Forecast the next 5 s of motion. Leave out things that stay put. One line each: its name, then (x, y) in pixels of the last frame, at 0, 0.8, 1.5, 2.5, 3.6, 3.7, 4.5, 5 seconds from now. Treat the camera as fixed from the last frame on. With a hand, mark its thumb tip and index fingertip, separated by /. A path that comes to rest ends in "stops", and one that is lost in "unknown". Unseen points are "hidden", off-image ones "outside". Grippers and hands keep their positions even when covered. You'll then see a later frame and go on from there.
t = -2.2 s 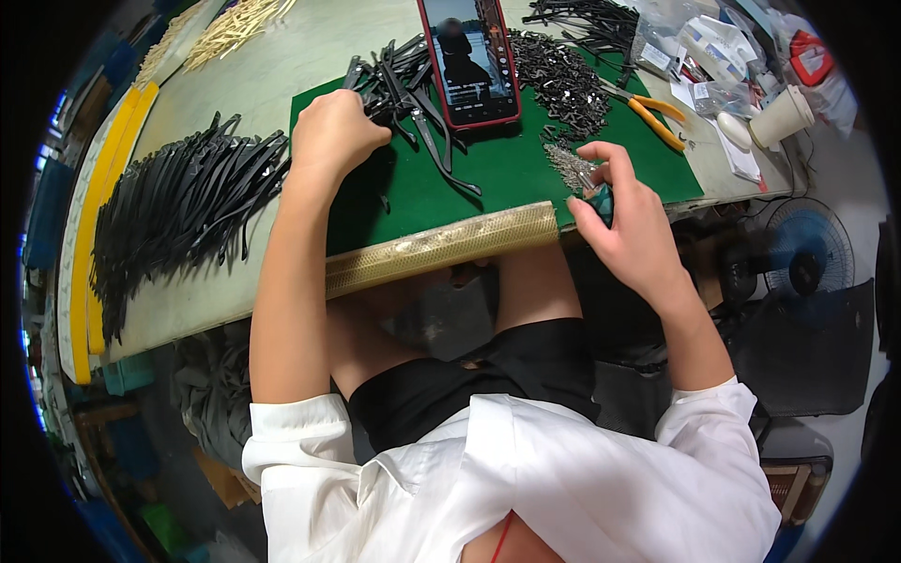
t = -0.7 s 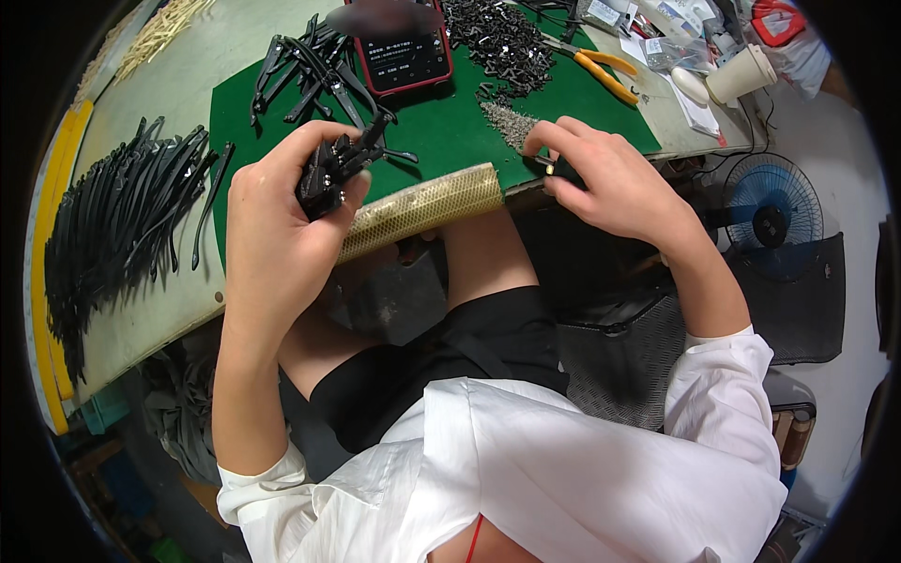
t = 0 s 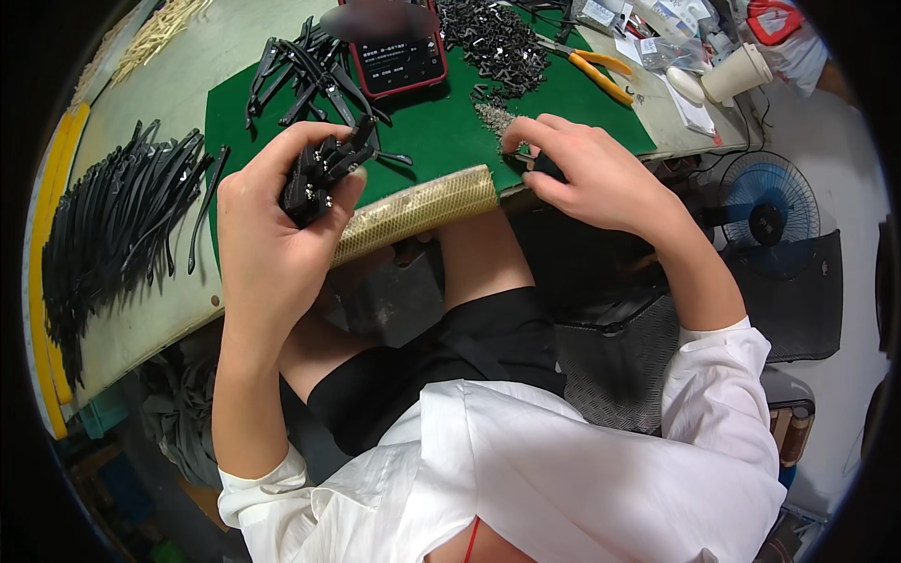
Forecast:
small teal-handled screwdriver: (542, 166) (462, 208) (434, 204) (520, 194) (575, 154) (571, 155) (548, 168) (520, 164)
bundle of black eyeglass temple arms: (321, 175) (344, 225) (365, 215) (339, 102) (271, 115) (265, 109) (303, 157) (294, 179)
left hand: (349, 182)/(343, 136) (361, 190)/(352, 155) (356, 219)/(357, 166) (362, 105)/(344, 82) (264, 140)/(267, 106) (263, 130)/(258, 108) (366, 166)/(358, 119) (350, 175)/(331, 131)
right hand: (535, 173)/(519, 147) (438, 211)/(394, 163) (405, 212)/(414, 134) (485, 207)/(488, 153) (548, 159)/(552, 125) (546, 159)/(550, 125) (545, 175)/(524, 148) (519, 172)/(496, 146)

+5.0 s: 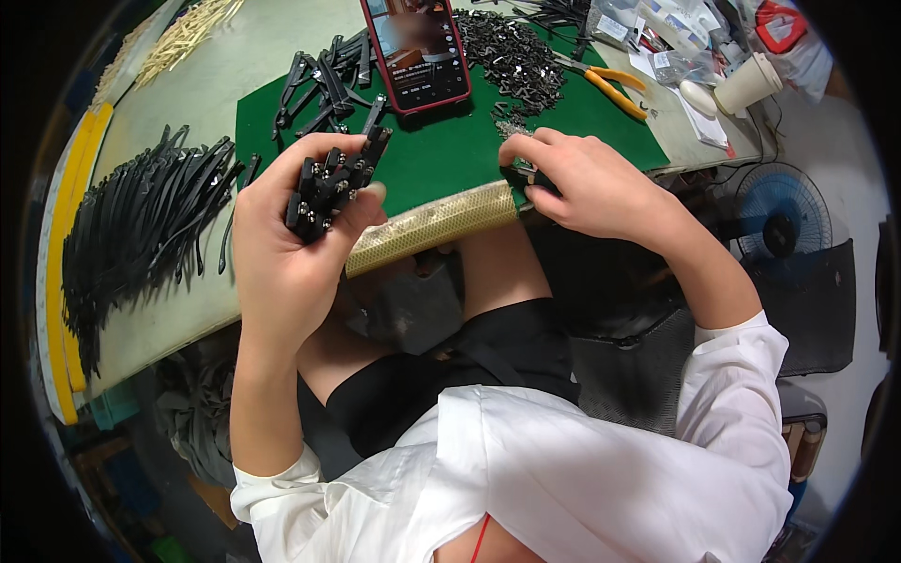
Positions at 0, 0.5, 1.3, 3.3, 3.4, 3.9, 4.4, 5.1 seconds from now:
small teal-handled screwdriver: (538, 180) (482, 221) (445, 213) (485, 224) (481, 225) (454, 222) (549, 190) (557, 189)
bundle of black eyeglass temple arms: (328, 190) (370, 232) (386, 223) (379, 241) (378, 245) (400, 244) (317, 151) (336, 124)
left hand: (381, 188)/(363, 148) (392, 196)/(374, 165) (362, 230)/(377, 178) (390, 204)/(379, 174) (387, 207)/(378, 175) (369, 239)/(386, 187) (314, 156)/(293, 144) (353, 145)/(345, 129)
right hand: (537, 187)/(516, 162) (467, 223)/(420, 177) (418, 226)/(432, 162) (465, 229)/(429, 181) (461, 231)/(425, 183) (434, 229)/(443, 170) (523, 195)/(532, 135) (554, 193)/(536, 171)

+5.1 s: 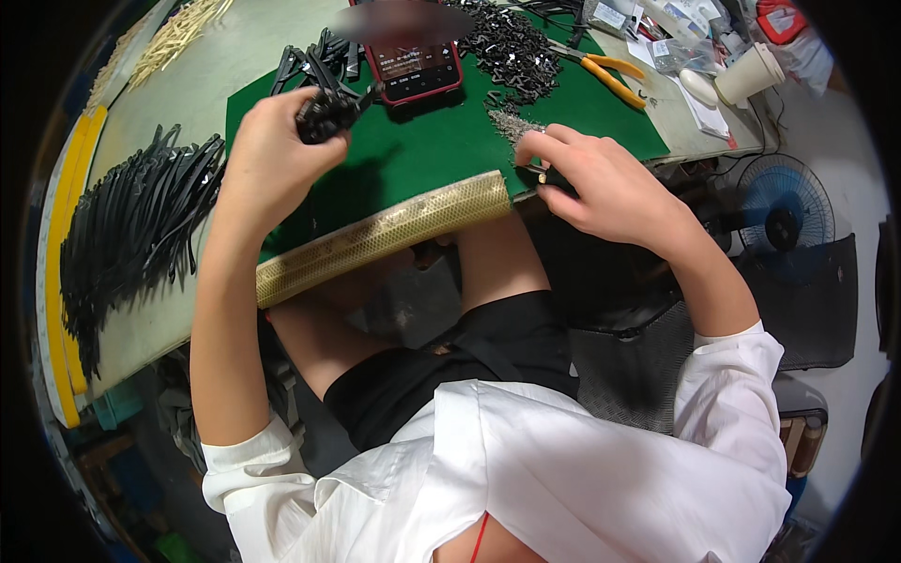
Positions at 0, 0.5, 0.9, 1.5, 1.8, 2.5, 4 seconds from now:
small teal-handled screwdriver: (553, 179) (546, 172) (541, 169) (493, 180) (469, 203) (498, 211) (584, 174)
bundle of black eyeglass temple arms: (325, 117) (303, 110) (291, 136) (371, 204) (387, 222) (129, 149) hidden
black eyeglass temple arm: (359, 104) (349, 69) (327, 79) (397, 120) (399, 139) hidden hidden
left hand: (342, 138)/(335, 121) (350, 100)/(337, 80) (347, 139)/(336, 101) (389, 181)/(394, 125) (374, 207)/(396, 141) (166, 134)/(127, 161) (345, 140)/(351, 122)
right hand: (551, 184)/(532, 161) (543, 177)/(522, 154) (545, 179)/(522, 154) (467, 185)/(435, 136) (456, 172)/(452, 145) (470, 223)/(467, 163) (570, 180)/(563, 147)

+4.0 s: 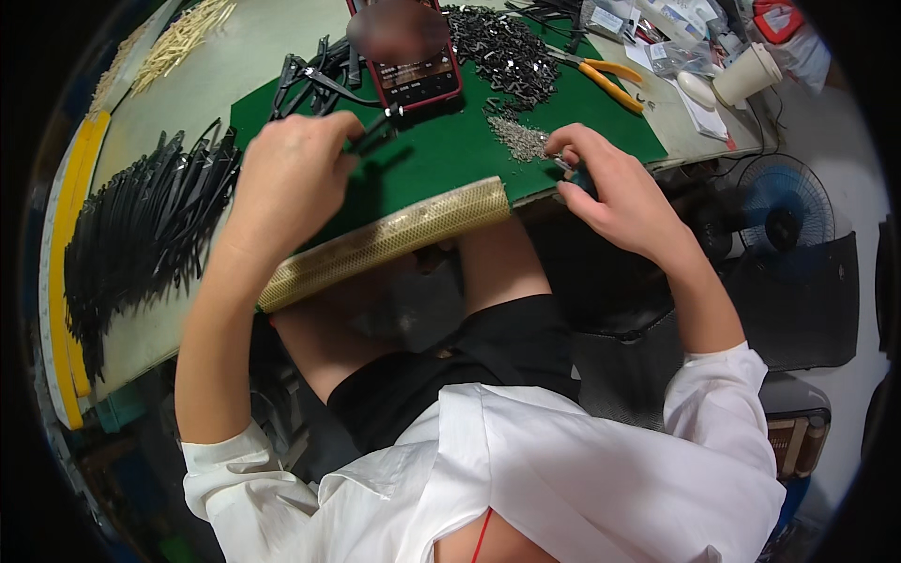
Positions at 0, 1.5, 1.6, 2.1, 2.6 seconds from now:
small teal-handled screwdriver: (579, 177) (526, 174) (529, 175) (475, 207) (466, 215)
black eyeglass temple arm: (366, 137) (386, 165) (385, 162) (398, 168) (397, 170)
left hand: (339, 149)/(345, 131) (390, 182)/(386, 160) (392, 179)/(389, 159) (402, 185)/(398, 169) (401, 189)/(396, 170)
right hand: (564, 184)/(557, 151) (530, 185)/(507, 160) (530, 184)/(506, 160) (447, 220)/(421, 174) (447, 210)/(422, 170)

